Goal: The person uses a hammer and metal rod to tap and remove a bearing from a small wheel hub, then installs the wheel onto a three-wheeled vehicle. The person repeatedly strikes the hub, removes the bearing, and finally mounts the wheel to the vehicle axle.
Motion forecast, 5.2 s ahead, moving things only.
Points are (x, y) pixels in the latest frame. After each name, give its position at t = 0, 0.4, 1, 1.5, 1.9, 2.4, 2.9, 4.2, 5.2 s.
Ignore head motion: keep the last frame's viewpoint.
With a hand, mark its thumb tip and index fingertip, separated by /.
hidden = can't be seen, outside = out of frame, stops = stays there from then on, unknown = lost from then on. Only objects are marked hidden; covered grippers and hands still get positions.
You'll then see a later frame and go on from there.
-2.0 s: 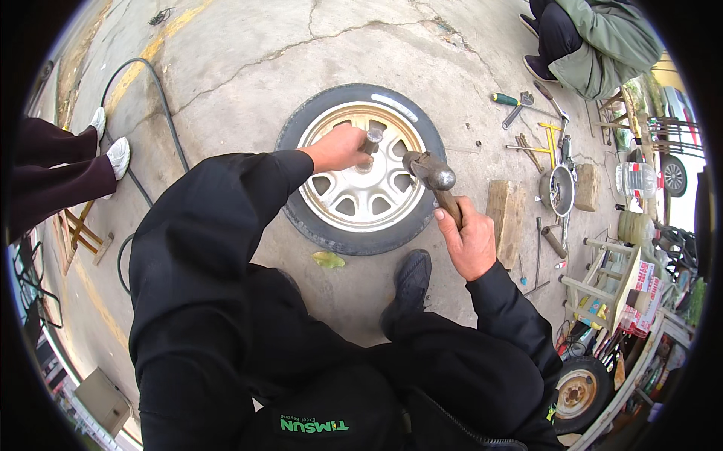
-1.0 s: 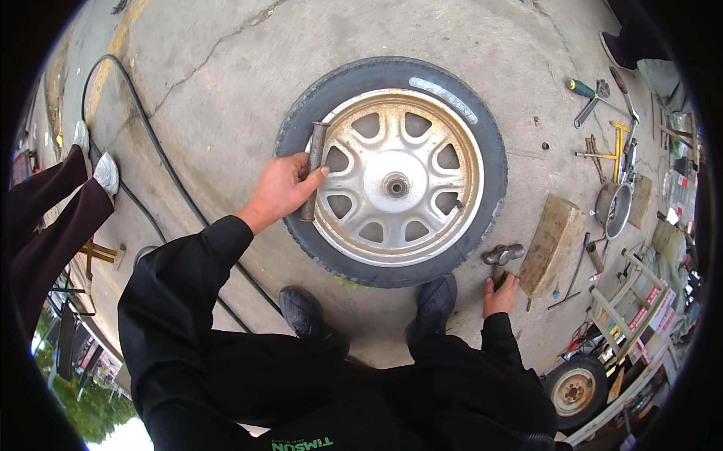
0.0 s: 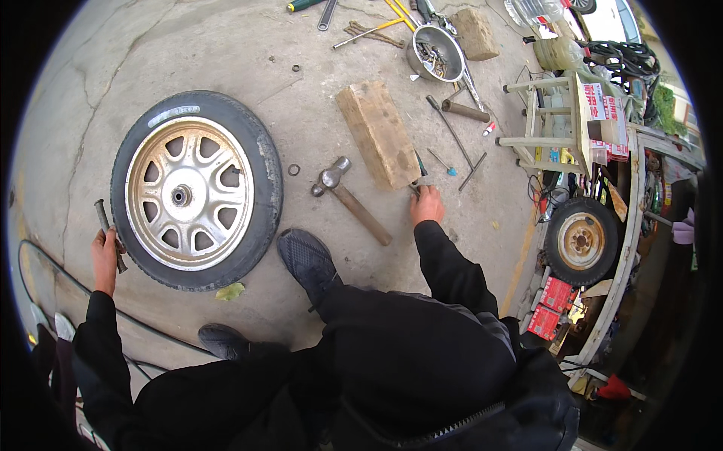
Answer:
thick metal tube with flared end: (110, 235) (120, 223) (124, 219) (123, 217) (128, 217) (133, 213) (134, 214) (123, 223) (120, 220)
thin metal punch rod: (415, 189) (419, 206) (161, 192) (161, 207) (147, 208) (154, 205) hidden (134, 199) (145, 205)
left hand: (111, 224)/(116, 236) (124, 219)/(122, 232) (128, 217)/(126, 228) (127, 215)/(125, 227) (133, 213)/(129, 226) (138, 213)/(135, 224) (138, 212)/(135, 225) (127, 218)/(126, 232) (124, 215)/(124, 228)
right hand: (414, 196)/(419, 192) (421, 204)/(424, 200) (189, 187)/(184, 180) (190, 201)/(181, 197) (162, 211)/(166, 208) (162, 202)/(185, 210) (152, 196)/(177, 213) (154, 187)/(182, 216) (159, 173)/(183, 199)

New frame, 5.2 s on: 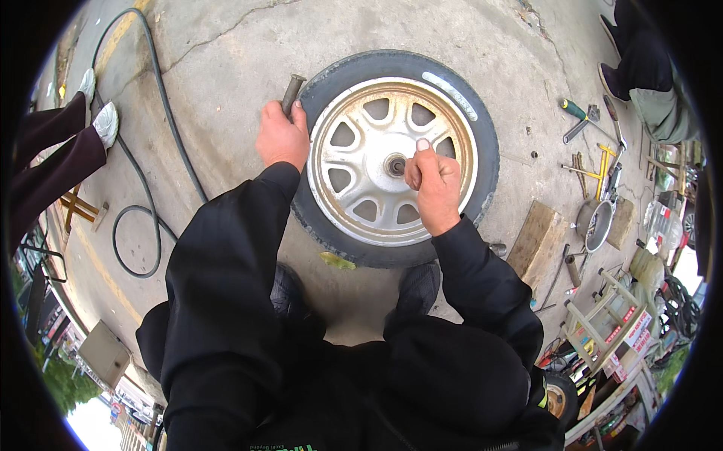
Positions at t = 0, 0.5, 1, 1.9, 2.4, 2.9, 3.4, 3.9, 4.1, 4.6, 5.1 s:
small wheel with black tire and silver rim: (394, 161) (394, 161) (394, 161) (394, 161) (394, 161) (394, 161) (394, 161) (386, 156) (409, 160) (277, 94) (267, 98)
thick metal tube with flared end: (288, 101) (286, 101) (287, 101) (288, 101) (282, 99) (285, 86) (514, 263) (526, 270) (526, 267) hidden hidden
thin metal punch rod: (407, 168) (499, 147) (421, 160) hidden hidden (559, 202) (562, 295) (541, 288) (537, 283) stops
left hand: (298, 103)/(283, 111) (296, 103)/(281, 114) (297, 105)/(282, 115) (298, 103)/(283, 114) (300, 96)/(278, 111) (303, 89)/(280, 99) (502, 272)/(505, 236) (412, 250)/(411, 207) (434, 262)/(424, 202) (119, 72)/(150, 54) (142, 96)/(149, 74)
right hand: (420, 140)/(416, 182) (545, 129)/(522, 178) (460, 144)/(449, 186) (384, 146)/(391, 166) (393, 165)/(403, 169) (540, 194)/(520, 182) (516, 284)/(506, 273) (513, 287)/(524, 279) (505, 285)/(522, 277) (493, 300)/(512, 301) (468, 298)/(480, 291)

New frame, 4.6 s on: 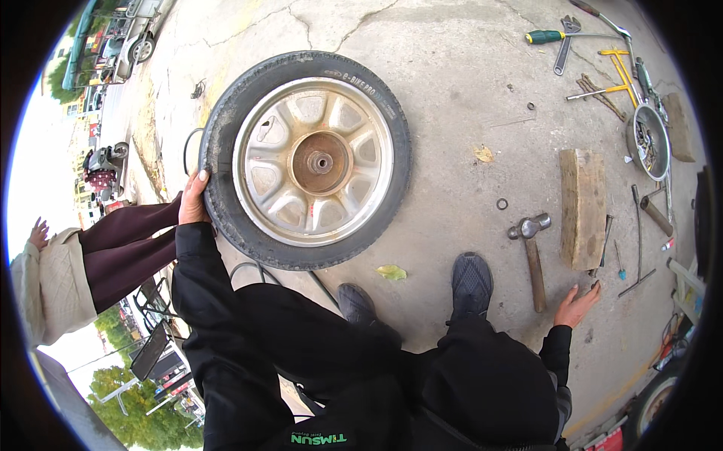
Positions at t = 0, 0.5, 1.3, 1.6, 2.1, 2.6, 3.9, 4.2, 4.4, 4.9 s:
small wheel with black tire and silver rim: (311, 161) (311, 166) (308, 182) (316, 182) (306, 134) (93, 306) outside outside outside hidden
ball-peen hammer with wooden handle: (532, 257) (532, 257) (532, 253) (529, 235) (558, 419) hidden hidden hidden hidden hidden
left hand: (199, 173)/(214, 162) (220, 184)/(223, 171) (210, 208)/(201, 182) (256, 258)/(222, 211) (295, 200)/(262, 150) (104, 358)/(101, 319) (136, 6)/(128, 37) outside outside unknown
right hand: (578, 287)/(599, 281) (549, 292)/(561, 281) (531, 298)/(547, 285) (531, 290)/(545, 286) (557, 420)/(555, 425) outside/(571, 13) unknown

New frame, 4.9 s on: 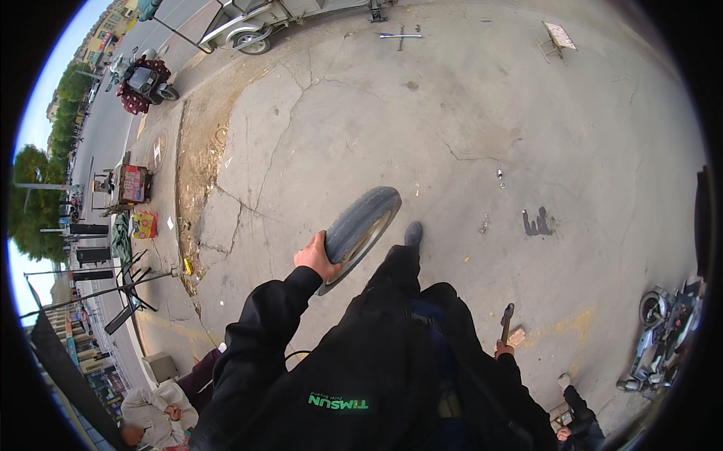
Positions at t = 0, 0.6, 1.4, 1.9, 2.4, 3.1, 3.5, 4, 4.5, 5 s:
small wheel with black tire and silver rim: (361, 235) (394, 152) (454, 52) (468, 19) (456, 15) outside outside outside outside outside
ball-peen hammer with wooden handle: (506, 325) (551, 214) (565, 101) (540, 34) (531, 11) outside (449, 0) stops
left hand: (338, 266)/(322, 235) (388, 175)/(360, 155) (457, 61)/(431, 51) (475, 21)/(450, 18) (462, 15)/(444, 15) outside outside outside outside outside
right hand: (497, 339)/(497, 349) (525, 251)/(528, 263) (570, 109)/(578, 116) (546, 38)/(552, 42) (537, 12)/(543, 14) outside outside outside outside outside

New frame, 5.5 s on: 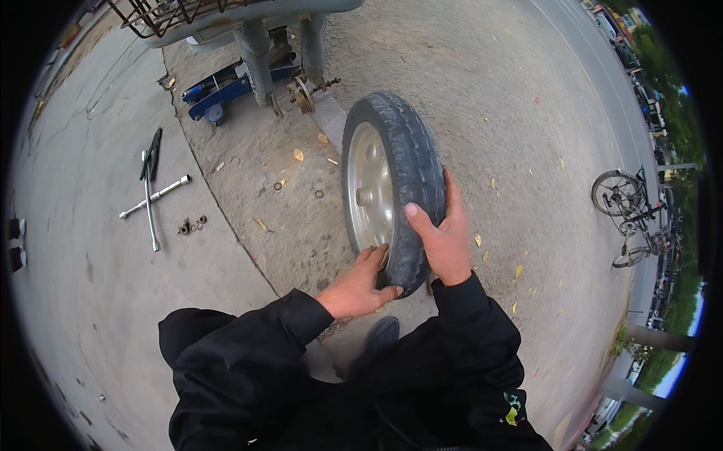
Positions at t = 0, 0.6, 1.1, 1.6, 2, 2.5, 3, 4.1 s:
small wheel with black tire and silver rim: (391, 194) (380, 258) (391, 238) (370, 210) (329, 189) (327, 189) (322, 190) (318, 190)
left hand: (399, 289)/(383, 244) (389, 291)/(360, 231) (398, 289)/(374, 215) (348, 237)/(340, 221) (294, 207)/(280, 182) (294, 207)/(267, 178) (285, 204)/(256, 181) (289, 204)/(254, 178)
right hand: (410, 208)/(443, 170) (413, 220)/(396, 201) (418, 241)/(430, 198) (361, 274)/(394, 232) (299, 306)/(311, 250) (286, 313)/(298, 255) (296, 302)/(294, 255) (297, 300)/(297, 253)

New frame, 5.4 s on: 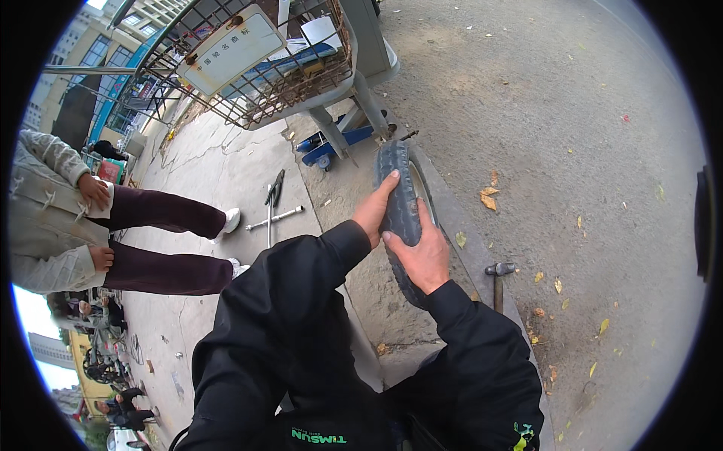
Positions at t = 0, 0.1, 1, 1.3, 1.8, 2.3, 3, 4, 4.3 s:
small wheel with black tire and silver rim: (404, 220) (404, 218) (395, 176) (387, 163) (388, 159) (386, 164) (394, 152) (379, 146) (377, 146)
ball-peen hammer with wooden handle: (499, 286) (499, 286) (499, 286) (499, 286) (499, 286) (506, 270) (468, 150) hidden hidden
left hand: (395, 172)/(410, 193) (393, 174)/(407, 191) (406, 129)/(412, 135) (373, 111)/(382, 117) (364, 110)/(372, 116) (340, 118)/(353, 121) (367, 113)/(371, 117) (366, 135)/(343, 141) (365, 139)/(336, 149)
right hand: (389, 238)/(423, 202) (396, 237)/(422, 199) (422, 169)/(435, 149) (383, 141)/(404, 125) (469, 175)/(481, 169) (499, 278)/(510, 277) (386, 156)/(398, 148) (415, 140)/(413, 124) (404, 163)/(398, 142)

